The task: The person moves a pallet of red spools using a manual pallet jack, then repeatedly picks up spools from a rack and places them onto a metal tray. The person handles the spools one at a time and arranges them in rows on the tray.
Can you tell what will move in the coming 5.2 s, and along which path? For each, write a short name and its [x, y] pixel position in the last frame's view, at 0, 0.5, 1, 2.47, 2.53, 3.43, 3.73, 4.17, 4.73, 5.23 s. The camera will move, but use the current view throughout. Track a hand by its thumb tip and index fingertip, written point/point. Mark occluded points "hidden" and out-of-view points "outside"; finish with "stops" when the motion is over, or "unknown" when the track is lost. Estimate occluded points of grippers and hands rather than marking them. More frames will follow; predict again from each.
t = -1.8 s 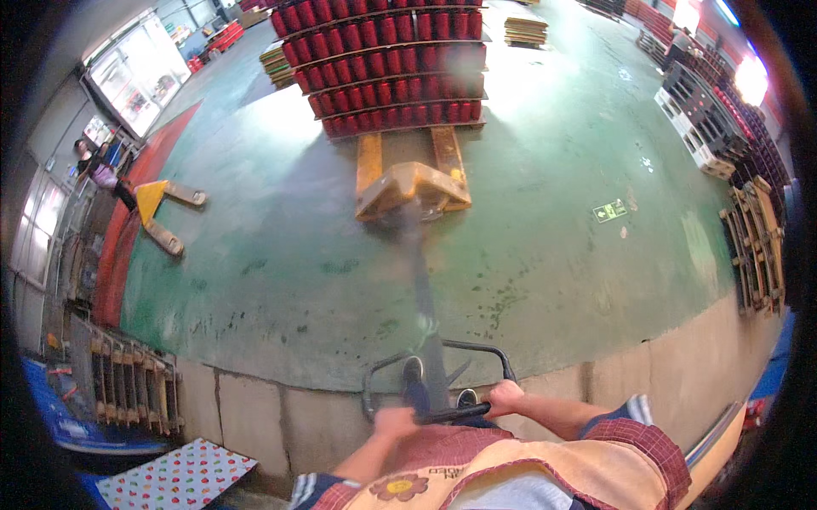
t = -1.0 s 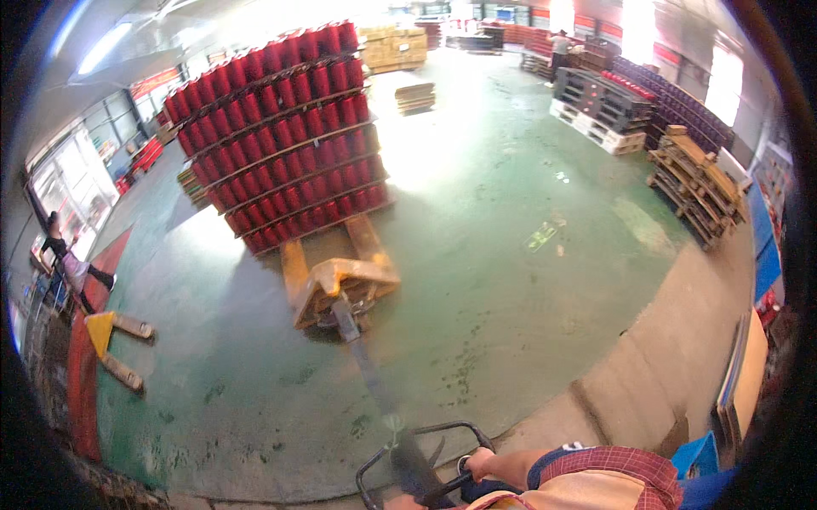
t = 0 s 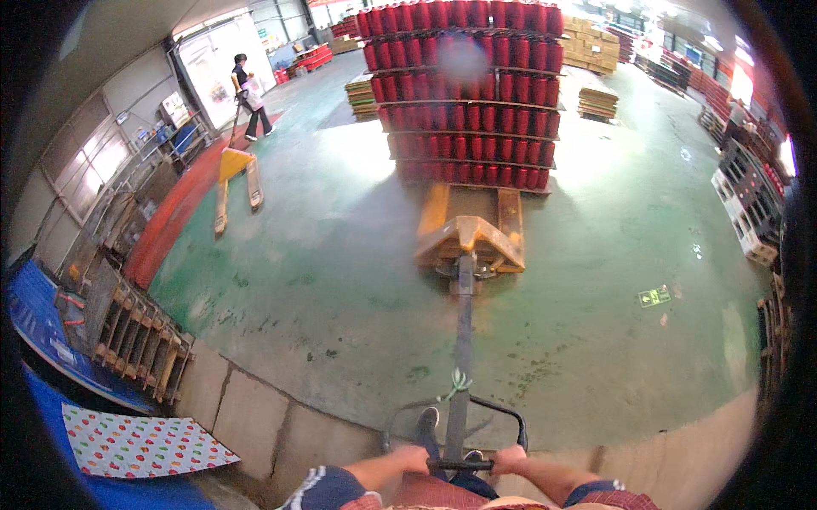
yellow manual pallet jack: [468, 245] [493, 248] [478, 248] [487, 245] [485, 243] [500, 244] [490, 248] [527, 247] [450, 155] [449, 108]
pallet stacked with red bottles: [466, 97] [466, 97] [466, 97] [466, 97] [466, 97] [466, 97] [466, 97] [466, 97] [440, 46] [441, 39]
left hand: [425, 475]/[422, 464] [408, 421]/[402, 401] [428, 469]/[421, 459] [425, 420]/[413, 405] [428, 442]/[419, 427] [427, 428]/[416, 412] [442, 465]/[441, 455] [398, 338]/[389, 321] [393, 127]/[395, 133] [377, 131]/[387, 141]
right hand: [492, 474]/[494, 467] [509, 418]/[517, 408] [482, 477]/[488, 470] [512, 420]/[516, 409] [510, 441]/[513, 432] [506, 424]/[510, 413] [488, 470]/[490, 465] [533, 345]/[536, 324] [534, 107]/[539, 101] [535, 107]/[544, 103]

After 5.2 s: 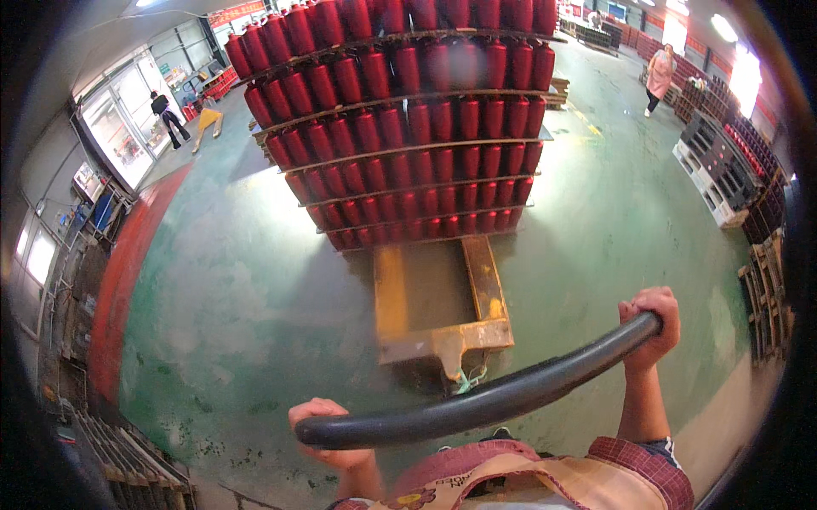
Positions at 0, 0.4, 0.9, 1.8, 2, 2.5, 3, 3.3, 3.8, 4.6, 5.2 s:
yellow manual pallet jack: [444, 344] [462, 353] [481, 365] [483, 305] [484, 312] [475, 297] [442, 272] [389, 258] [433, 237] [418, 242] [427, 224]
pallet stacked with red bottles: [402, 127] [433, 147] [456, 141] [481, 102] [471, 101] [488, 118] [423, 116] [368, 117] [415, 101] [400, 95] [400, 95]
left hand: [304, 448]/[323, 414] [296, 358]/[310, 356] [274, 301]/[283, 300] [269, 278]/[282, 288] [268, 279]/[281, 290] [257, 270]/[270, 274] [261, 282]/[273, 292] [275, 275]/[276, 272] [254, 280]/[269, 277] [257, 280]/[265, 276] [261, 287]/[263, 275]
right hand: [619, 300]/[642, 302] [581, 264]/[601, 264] [531, 265]/[546, 238] [486, 243]/[499, 229] [484, 245]/[499, 233] [473, 236]/[488, 226] [493, 236]/[504, 214] [513, 220]/[521, 205] [491, 232]/[505, 205] [476, 236]/[492, 214] [487, 254]/[497, 222]

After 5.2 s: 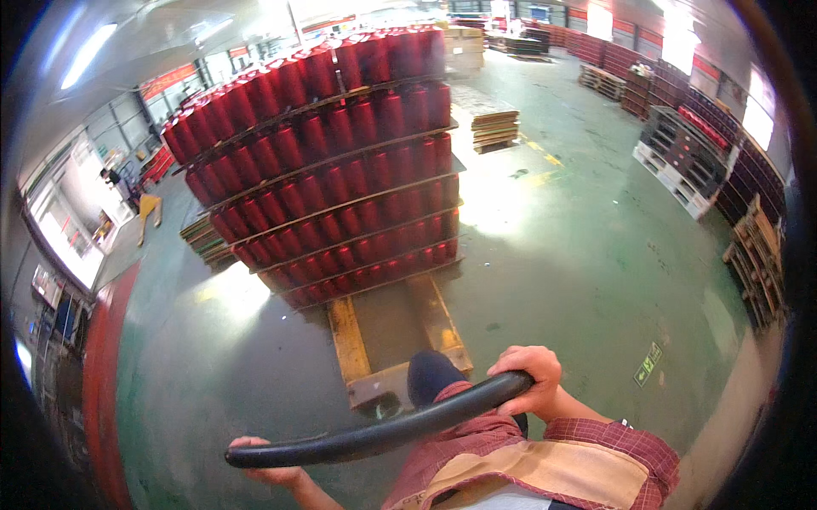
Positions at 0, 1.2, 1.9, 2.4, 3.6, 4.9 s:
yellow manual pallet jack: [406, 376] [480, 324] hidden hidden hidden hidden
left hand: [245, 460]/[241, 442] [472, 302]/[484, 312] [522, 162]/[523, 165] [486, 140]/[487, 143] [407, 97]/[406, 98] [413, 51]/[411, 50]
right hand: [489, 420]/[493, 372] [579, 208]/[574, 204] [629, 225]/[628, 226] [509, 123]/[508, 125] [388, 116]/[386, 118] [343, 70]/[333, 68]

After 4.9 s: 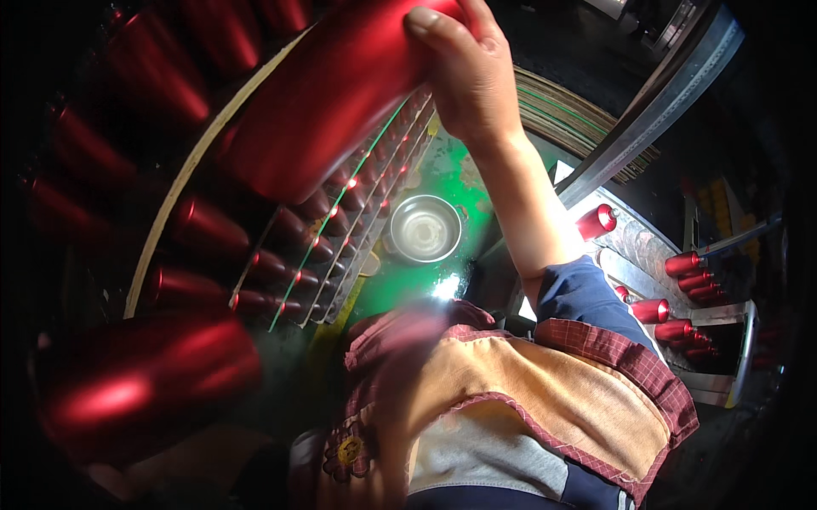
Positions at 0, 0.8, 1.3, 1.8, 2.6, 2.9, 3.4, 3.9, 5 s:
red metal bottle: [147, 382] [376, 179] [368, 182] [409, 266] [615, 300] [619, 312] [654, 328] [654, 328] hidden
red metal bottle: [332, 96] [447, 136] [437, 150] [515, 332] [635, 395] [667, 339] [691, 355] [691, 355] hidden
right hand: [410, 11]/outside [460, 144]/[436, 146] [456, 159]/[432, 154] [535, 320]/[522, 310] [627, 402]/[637, 404] [652, 333]/[663, 330] [662, 366]/[668, 360] [605, 368]/[606, 362] unknown

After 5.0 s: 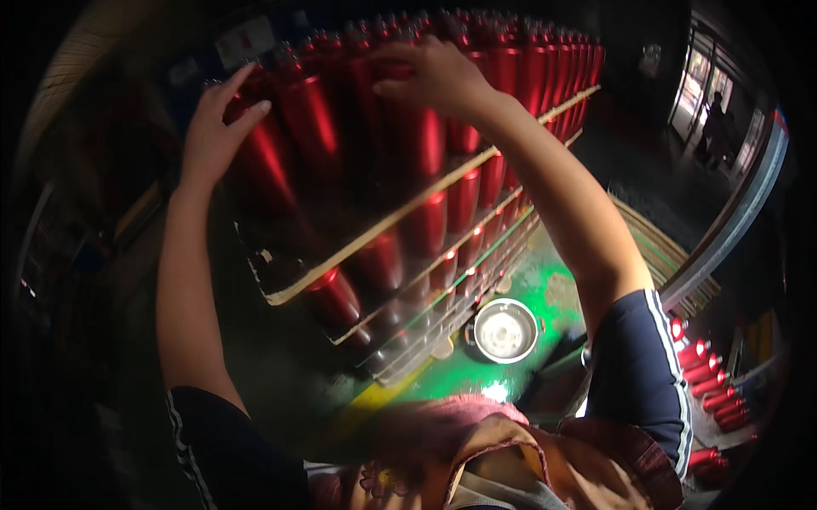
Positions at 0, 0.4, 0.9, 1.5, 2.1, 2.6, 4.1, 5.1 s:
red metal bottle: [262, 153] [263, 175] [450, 304] [498, 258] [519, 328] [688, 377] [711, 421] [695, 372]
red metal bottle: [411, 125] [486, 145] [581, 255] [589, 257] [608, 410] outside [713, 438] [721, 405]
left hand: [261, 106]/[249, 67] [234, 143]/[231, 113] [409, 256]/[416, 235] [497, 259]/[515, 261] [531, 313]/[550, 322] [717, 336]/[716, 338] [708, 427]/[713, 417] [706, 371]/[710, 362]
right hand: [387, 86]/[383, 50] [520, 134]/[540, 90] [621, 257]/[608, 252] [594, 256]/[575, 247] [630, 399]/[625, 387] outside [721, 431]/[728, 427] [708, 402]/[715, 389]

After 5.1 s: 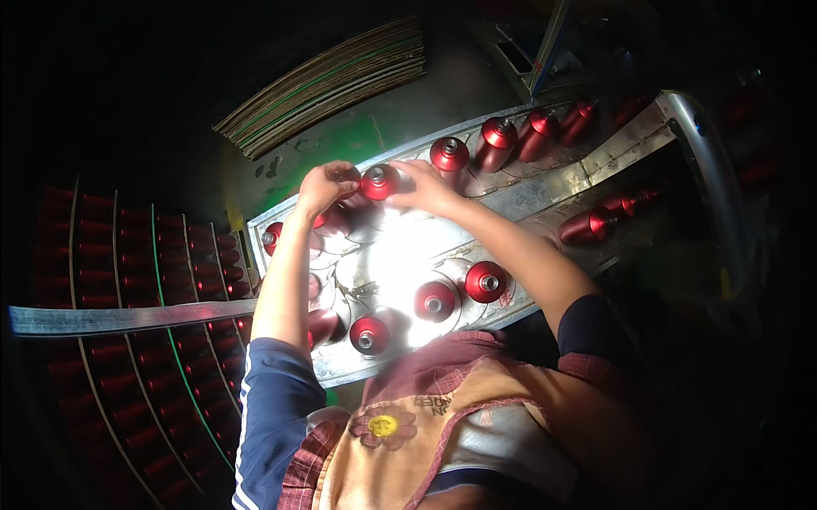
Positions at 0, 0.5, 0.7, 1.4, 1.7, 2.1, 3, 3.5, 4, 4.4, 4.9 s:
red metal bottle: hidden hidden hidden hidden hidden hidden [102, 442] [149, 471] [189, 341] [199, 309] hidden
red metal bottle: hidden hidden hidden hidden hidden hidden [86, 388] [127, 356] [170, 307] [186, 295] [221, 331]
left hand: [353, 181]/[350, 159] [315, 212]/[313, 198] [310, 217]/[306, 204] [310, 276]/[311, 268] [355, 398]/[359, 392] [244, 447]/[241, 439] [99, 439]/[89, 438] [139, 479]/[128, 469] [185, 343]/[188, 333] [197, 308]/[201, 301] [208, 299]/[219, 293]
right hand: [404, 201]/[401, 166] [344, 185]/[348, 165] [330, 198]/[339, 166] [502, 304]/[505, 284] [450, 370]/[449, 357] [341, 410]/[336, 401] [77, 386]/[65, 381] [107, 348]/[102, 328] [168, 302]/[170, 309] [186, 292]/[183, 297] [221, 318]/[213, 315]

